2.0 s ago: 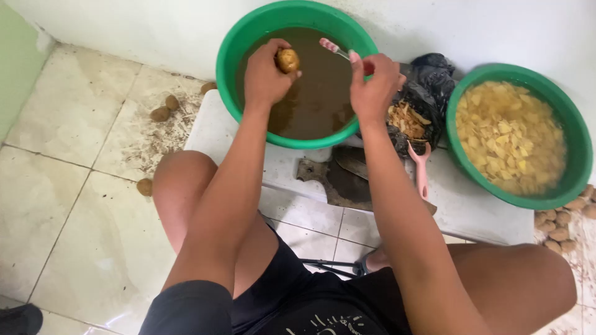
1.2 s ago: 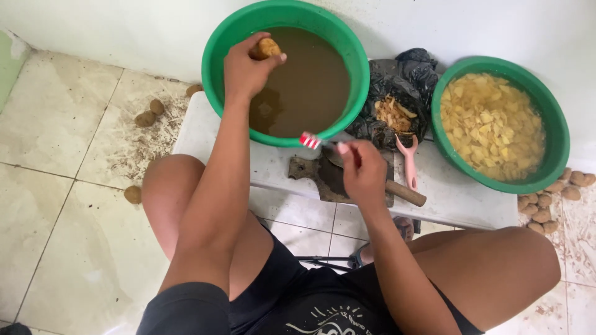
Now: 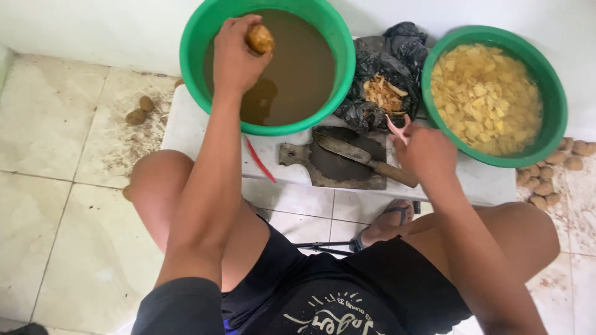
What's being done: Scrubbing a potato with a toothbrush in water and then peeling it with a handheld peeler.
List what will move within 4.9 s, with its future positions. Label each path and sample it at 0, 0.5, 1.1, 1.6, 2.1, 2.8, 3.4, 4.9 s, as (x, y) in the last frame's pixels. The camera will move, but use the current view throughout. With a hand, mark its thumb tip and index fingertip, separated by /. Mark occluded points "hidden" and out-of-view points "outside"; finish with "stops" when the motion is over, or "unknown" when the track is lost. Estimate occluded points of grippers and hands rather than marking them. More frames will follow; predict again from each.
potato: (261, 39) (282, 41) (269, 29) (291, 42) (374, 85) (386, 91) (375, 126) (363, 126)
pink peeler: (403, 138) (402, 136) (413, 134) (419, 118) (441, 102) (431, 102) (452, 99) (443, 183)
wooden-handled knife: (365, 159) (365, 159) (365, 159) (365, 159) (365, 159) (365, 159) (365, 159) (458, 162)
black plastic bag of peels: (383, 88) (383, 88) (383, 88) (383, 88) (383, 88) (383, 88) (388, 97) (394, 103)
left hand: (267, 53)/(260, 18) (289, 62)/(280, 27) (257, 24)/(270, 19) (294, 46)/(290, 23) (367, 67)/(384, 72) (380, 68)/(400, 79) (380, 110)/(380, 113) (359, 108)/(371, 115)
right hand: (394, 137)/(408, 137) (399, 144)/(416, 146) (411, 139)/(419, 147) (412, 128)/(423, 123) (427, 113)/(437, 102) (410, 115)/(423, 90) (436, 108)/(447, 89) (451, 200)/(454, 192)

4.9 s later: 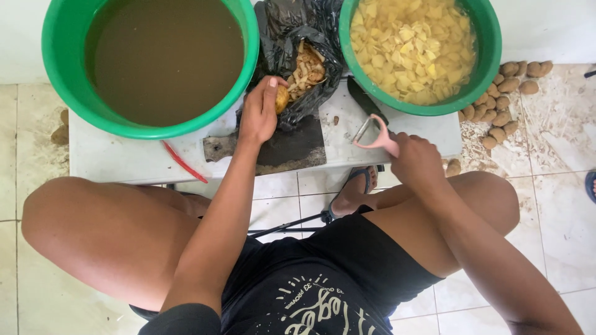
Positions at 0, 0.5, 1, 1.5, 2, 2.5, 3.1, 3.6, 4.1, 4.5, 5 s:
potato: (280, 98) (288, 132) (291, 131) (285, 91) (267, 79) (278, 76) (285, 84) (287, 87) (286, 86) stops
pink peeler: (383, 140) (377, 144) (367, 131) (334, 99) (356, 90) (319, 70) (297, 94) (300, 97) (297, 97) stops
wooden-handled knife: (381, 120) (381, 123) (373, 106) stops
black plastic bag of peels: (300, 67) (296, 84) (298, 90) (298, 81) stops
left hand: (269, 79)/(287, 83) (287, 110)/(298, 122) (288, 112)/(301, 119) (270, 68)/(297, 78) (242, 60)/(273, 65) (264, 67)/(281, 55) (263, 68)/(290, 73) (264, 66)/(295, 71) (258, 66)/(291, 69) (261, 64)/(293, 69) (256, 67)/(287, 68)
right hand: (396, 155)/(399, 147) (394, 159)/(396, 147) (387, 139)/(389, 136) (330, 121)/(317, 109) (344, 106)/(349, 109) (318, 89)/(332, 66) (297, 111)/(301, 96) (301, 114)/(305, 100) (298, 115)/(302, 101) (298, 116)/(302, 101) (295, 117)/(298, 103)

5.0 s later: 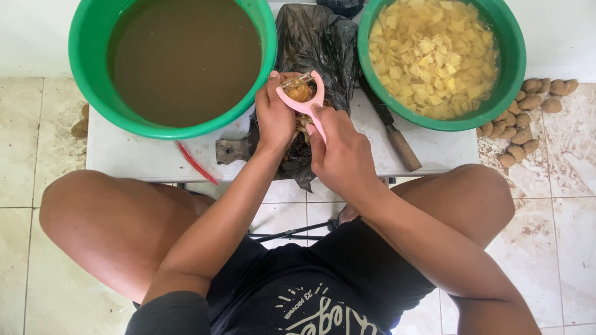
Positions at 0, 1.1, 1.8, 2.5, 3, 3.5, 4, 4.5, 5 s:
potato: (299, 92) (300, 89) (295, 88) (292, 87) (290, 86) (289, 85) (286, 85) (284, 83) (280, 80)
left hand: (273, 74)/(304, 77) (281, 65)/(305, 81) (271, 68)/(294, 73) (265, 67)/(291, 72) (266, 66)/(291, 72) (266, 70)/(294, 70) (264, 66)/(296, 71) (263, 64)/(293, 68) (258, 62)/(287, 64)

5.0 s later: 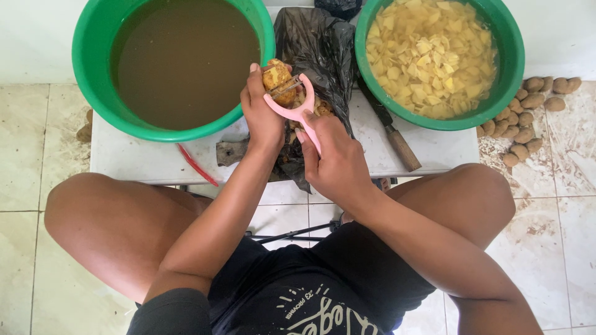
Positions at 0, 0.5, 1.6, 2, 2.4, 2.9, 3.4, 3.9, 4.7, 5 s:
potato: (278, 83) (276, 82) (280, 83) (290, 88) (283, 85) (272, 79) (297, 94) (289, 88) stops
pink peeler: (302, 114) (301, 115) (307, 114) (311, 115) (308, 116) (333, 105) (370, 83) (357, 92) (318, 100) (313, 104)
left hand: (256, 65)/(286, 67) (254, 65)/(283, 68) (260, 61)/(288, 71) (276, 63)/(299, 81) (267, 60)/(292, 81) (255, 49)/(281, 70) (309, 102)/(305, 90) (303, 97)/(297, 75) (270, 66)/(298, 70) (268, 66)/(294, 78)
right hand: (296, 133)/(300, 119) (298, 134)/(302, 122) (310, 136)/(312, 115) (315, 134)/(316, 116) (309, 137)/(310, 117) (330, 129)/(341, 114) (367, 99)/(382, 89) (354, 108)/(363, 94) (319, 115)/(323, 102) (317, 124)/(315, 106)

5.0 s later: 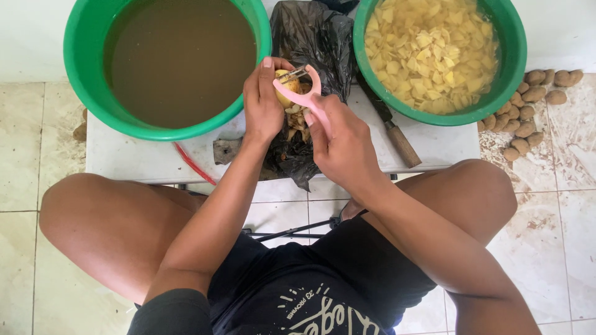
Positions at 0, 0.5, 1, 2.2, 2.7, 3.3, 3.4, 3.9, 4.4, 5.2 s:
potato: (287, 87) (259, 72) (280, 76) (282, 72) (285, 72) (277, 71) (286, 77) (296, 88) (291, 87) (263, 68)
pink peeler: (310, 100) (297, 119) (328, 98) (315, 107) (313, 107) (325, 109) (330, 103) (325, 93) (315, 100) (307, 116)
left hand: (264, 61)/(291, 73) (230, 50)/(260, 55) (261, 55)/(290, 60) (261, 54)/(286, 60) (265, 55)/(292, 62) (259, 47)/(285, 55) (277, 58)/(294, 62) (282, 62)/(304, 69) (273, 61)/(298, 75) (239, 45)/(273, 46)
right hand: (315, 120)/(312, 101) (302, 139)/(300, 118) (331, 116)/(334, 103) (323, 126)/(321, 109) (318, 128)/(315, 109) (329, 125)/(329, 110) (336, 121)/(335, 102) (328, 108)/(329, 92) (318, 118)/(317, 102) (310, 133)/(312, 120)

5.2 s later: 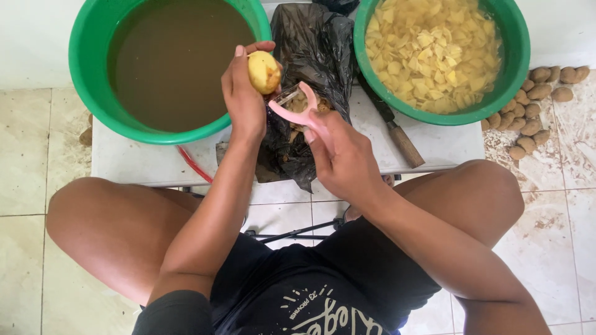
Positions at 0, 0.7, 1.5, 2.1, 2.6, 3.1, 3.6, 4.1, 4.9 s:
potato: (264, 72) (296, 82) (286, 71) (283, 82) (274, 78) (282, 82) (281, 82) (277, 81) (274, 82)
pink peeler: (307, 118) (346, 83) (327, 96) (313, 100) (308, 107) (312, 107) (314, 109) (314, 110) (329, 105)
left hand: (239, 49)/(273, 50) (314, 97)/(303, 67) (265, 55)/(289, 52) (257, 65)/(286, 69) (250, 67)/(281, 69) (267, 66)/(290, 77) (262, 68)/(288, 72) (261, 66)/(287, 76) (290, 72)/(285, 74)
right hand: (310, 135)/(312, 122) (345, 99)/(353, 85) (330, 112)/(330, 97) (317, 120)/(316, 100) (313, 128)/(311, 105) (316, 125)/(314, 107) (314, 122)/(316, 115) (315, 124)/(317, 114) (338, 121)/(333, 91)

